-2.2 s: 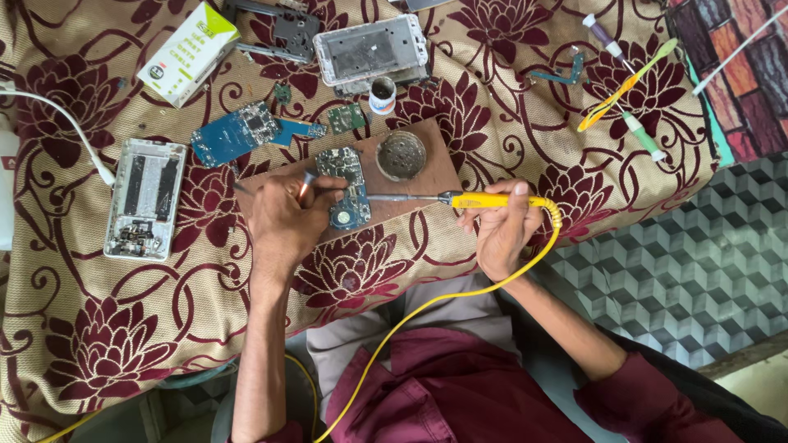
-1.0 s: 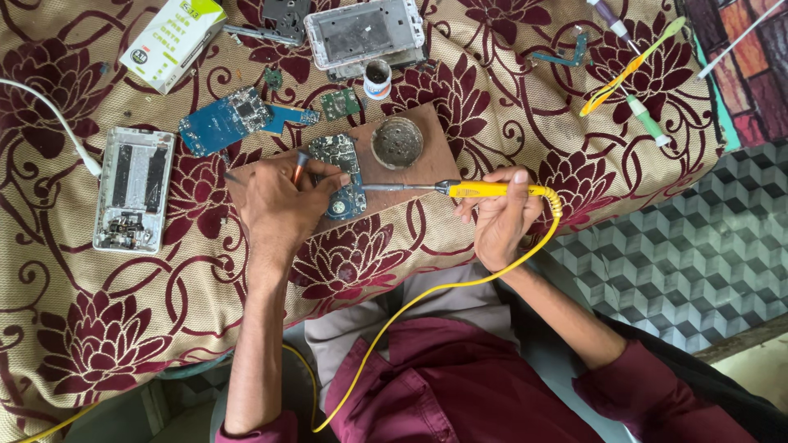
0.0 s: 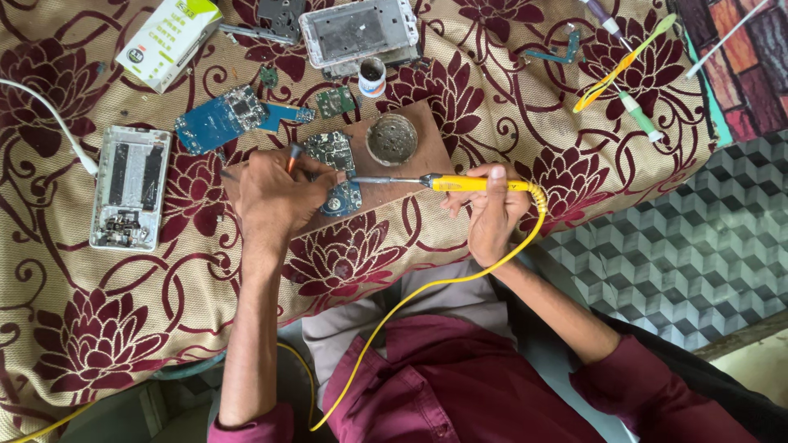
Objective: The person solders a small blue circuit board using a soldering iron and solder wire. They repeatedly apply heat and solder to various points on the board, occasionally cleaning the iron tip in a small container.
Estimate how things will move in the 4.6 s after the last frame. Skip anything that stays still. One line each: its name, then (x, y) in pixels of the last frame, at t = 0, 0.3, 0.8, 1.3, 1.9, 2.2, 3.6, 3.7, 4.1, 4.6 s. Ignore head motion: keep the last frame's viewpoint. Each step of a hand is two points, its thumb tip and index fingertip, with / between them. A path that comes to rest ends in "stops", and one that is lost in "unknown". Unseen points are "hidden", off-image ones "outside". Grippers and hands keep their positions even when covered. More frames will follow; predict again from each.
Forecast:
yellow soldering iron: (458, 183) (455, 183) (454, 184) (453, 183) (453, 181) (453, 182) (442, 191) (442, 190) (432, 187) (414, 191)
black and orange screwdriver: (292, 161) (293, 158) (294, 160) (294, 158) (294, 158) (296, 159) (299, 159) (300, 158) (296, 160) (306, 152)
left hand: (337, 178)/(328, 171) (334, 179)/(326, 172) (337, 180)/(329, 174) (336, 177)/(328, 173) (336, 178)/(327, 172) (336, 177)/(326, 172) (319, 168)/(312, 168) (327, 173)/(316, 170) (331, 176)/(325, 173) (321, 165)/(309, 171)
right hand: (502, 174)/(473, 177) (499, 173)/(471, 177) (497, 173)/(467, 179) (498, 173)/(469, 177) (498, 173)/(468, 178) (500, 172)/(469, 176) (480, 183)/(466, 188) (481, 178)/(466, 184) (464, 171)/(456, 183) (440, 174)/(446, 188)

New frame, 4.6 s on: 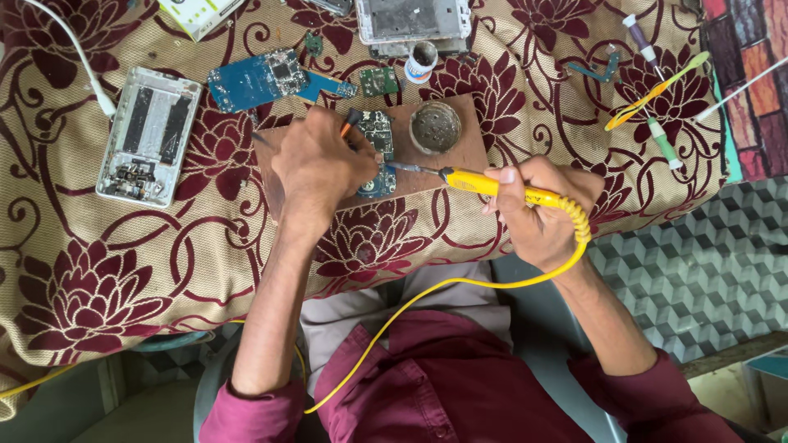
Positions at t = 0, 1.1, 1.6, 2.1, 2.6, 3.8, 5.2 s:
yellow soldering iron: (470, 181) (470, 174) (524, 164) (522, 161) (535, 156) (544, 148) (518, 162)
small rounded blue circuit board: (373, 154) (371, 154) (380, 153) (380, 153) (392, 147) (358, 161) (356, 154)
black and orange screwdriver: (346, 128) (336, 134) (274, 142) (305, 137) (327, 177) (253, 161) (249, 171)
left hand: (360, 144)/(345, 150) (372, 147)/(357, 144) (264, 136)/(287, 137) (306, 141)/(328, 132) (333, 178)/(351, 174) (236, 159)/(257, 146) (253, 163)/(266, 156)
right hand: (505, 165)/(503, 182) (497, 154)/(498, 172) (594, 165)/(559, 167) (592, 187)/(545, 158) (605, 172)/(556, 150) (614, 154)/(568, 145) (569, 157)/(542, 157)

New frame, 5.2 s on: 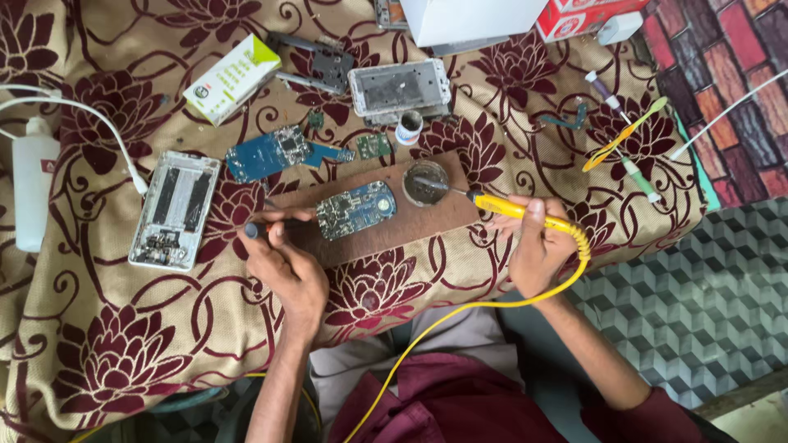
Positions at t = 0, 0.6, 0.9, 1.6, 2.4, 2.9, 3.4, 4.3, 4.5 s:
yellow soldering iron: (495, 206) (456, 226) (452, 215) (433, 224) (433, 231) (451, 225) (444, 227) (436, 225) (422, 217)
small rounded blue circuit board: (356, 209) (353, 207) (352, 206) (352, 192) (358, 200) (356, 200) stops
right hand: (536, 199)/(515, 200) (499, 214)/(470, 220) (493, 209)/(465, 209) (467, 221)/(452, 216) (465, 223)/(447, 225) (492, 211)/(471, 218) (485, 219)/(460, 222) (468, 212)/(455, 221) (449, 199)/(447, 216)

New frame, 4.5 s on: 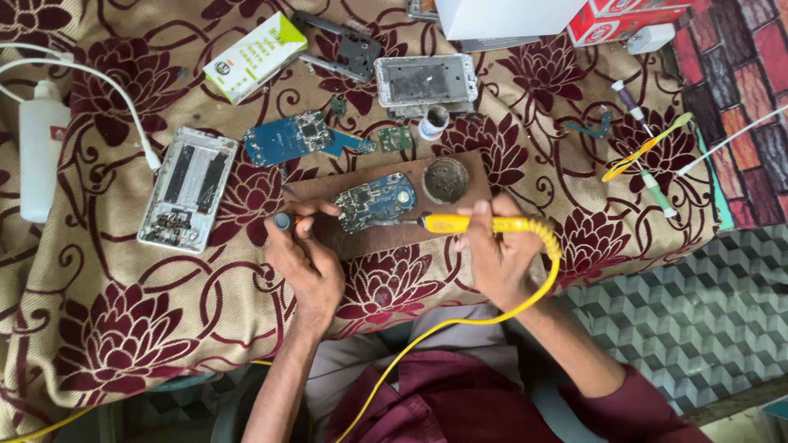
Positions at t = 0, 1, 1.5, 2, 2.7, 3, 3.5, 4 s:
yellow soldering iron: (446, 224) (454, 212) (469, 225) (467, 226) (445, 221) (437, 204) (429, 188) (473, 200)
right hand: (476, 208)/(471, 226) (489, 186)/(478, 205) (510, 217)/(491, 221) (508, 212)/(486, 220) (472, 205)/(475, 225) (457, 175)/(464, 204) (430, 169)/(442, 169) (518, 178)/(493, 193)

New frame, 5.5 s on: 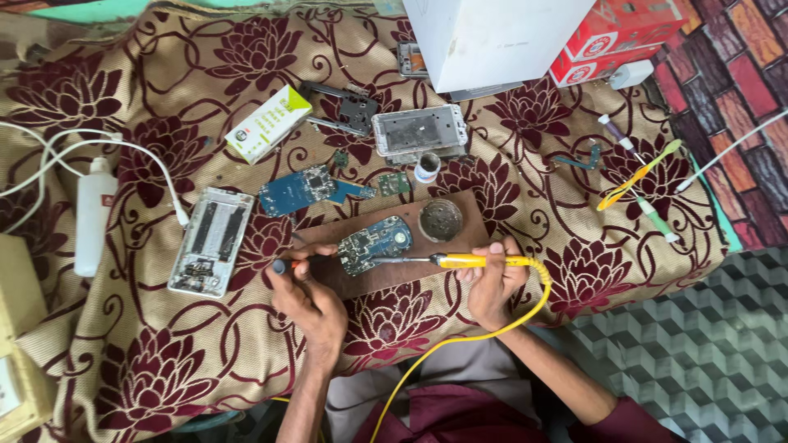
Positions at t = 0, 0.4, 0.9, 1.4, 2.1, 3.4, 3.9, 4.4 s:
yellow soldering iron: (458, 261) (457, 263) (455, 262) (451, 259) (417, 238) (423, 225) (451, 232) (479, 253)
right hand: (496, 247)/(481, 259) (493, 250)/(477, 259) (490, 250)/(474, 256) (484, 244)/(473, 259) (432, 208)/(455, 236) (434, 195)/(444, 222) (484, 212)/(470, 224) (520, 247)/(497, 251)

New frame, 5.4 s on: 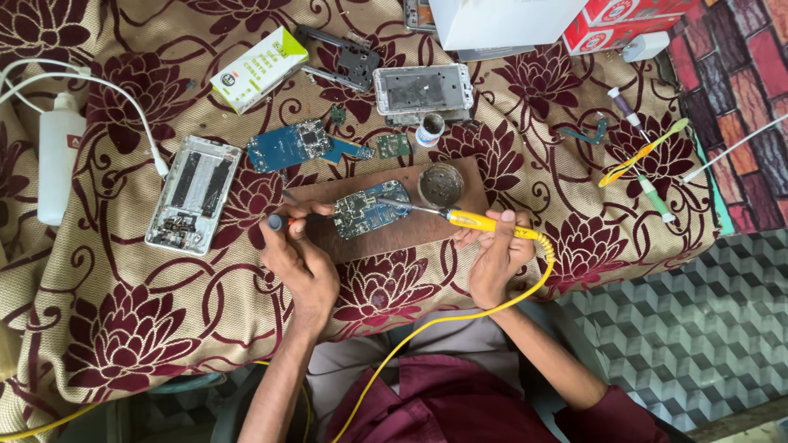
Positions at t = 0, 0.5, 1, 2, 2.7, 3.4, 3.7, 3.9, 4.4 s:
black and orange screwdriver: (291, 220) (291, 218) (291, 218) hidden hidden hidden (286, 267) (284, 219) (302, 204)
left hand: (291, 216)/(302, 215) (290, 214)/(301, 215) (290, 214)/(302, 214) (330, 235)/(340, 229) (342, 239)/(351, 227) (315, 289)/(348, 270) (264, 264)/(312, 240) (251, 221)/(269, 193) (289, 201)/(302, 194)
right hand: (508, 217)/(489, 218) (504, 218)/(487, 222) (498, 224)/(488, 229) (500, 223)/(488, 232) (499, 231)/(488, 236) (503, 225)/(489, 232) (510, 229)/(494, 232) (519, 227)/(497, 228) (506, 230)/(488, 224)

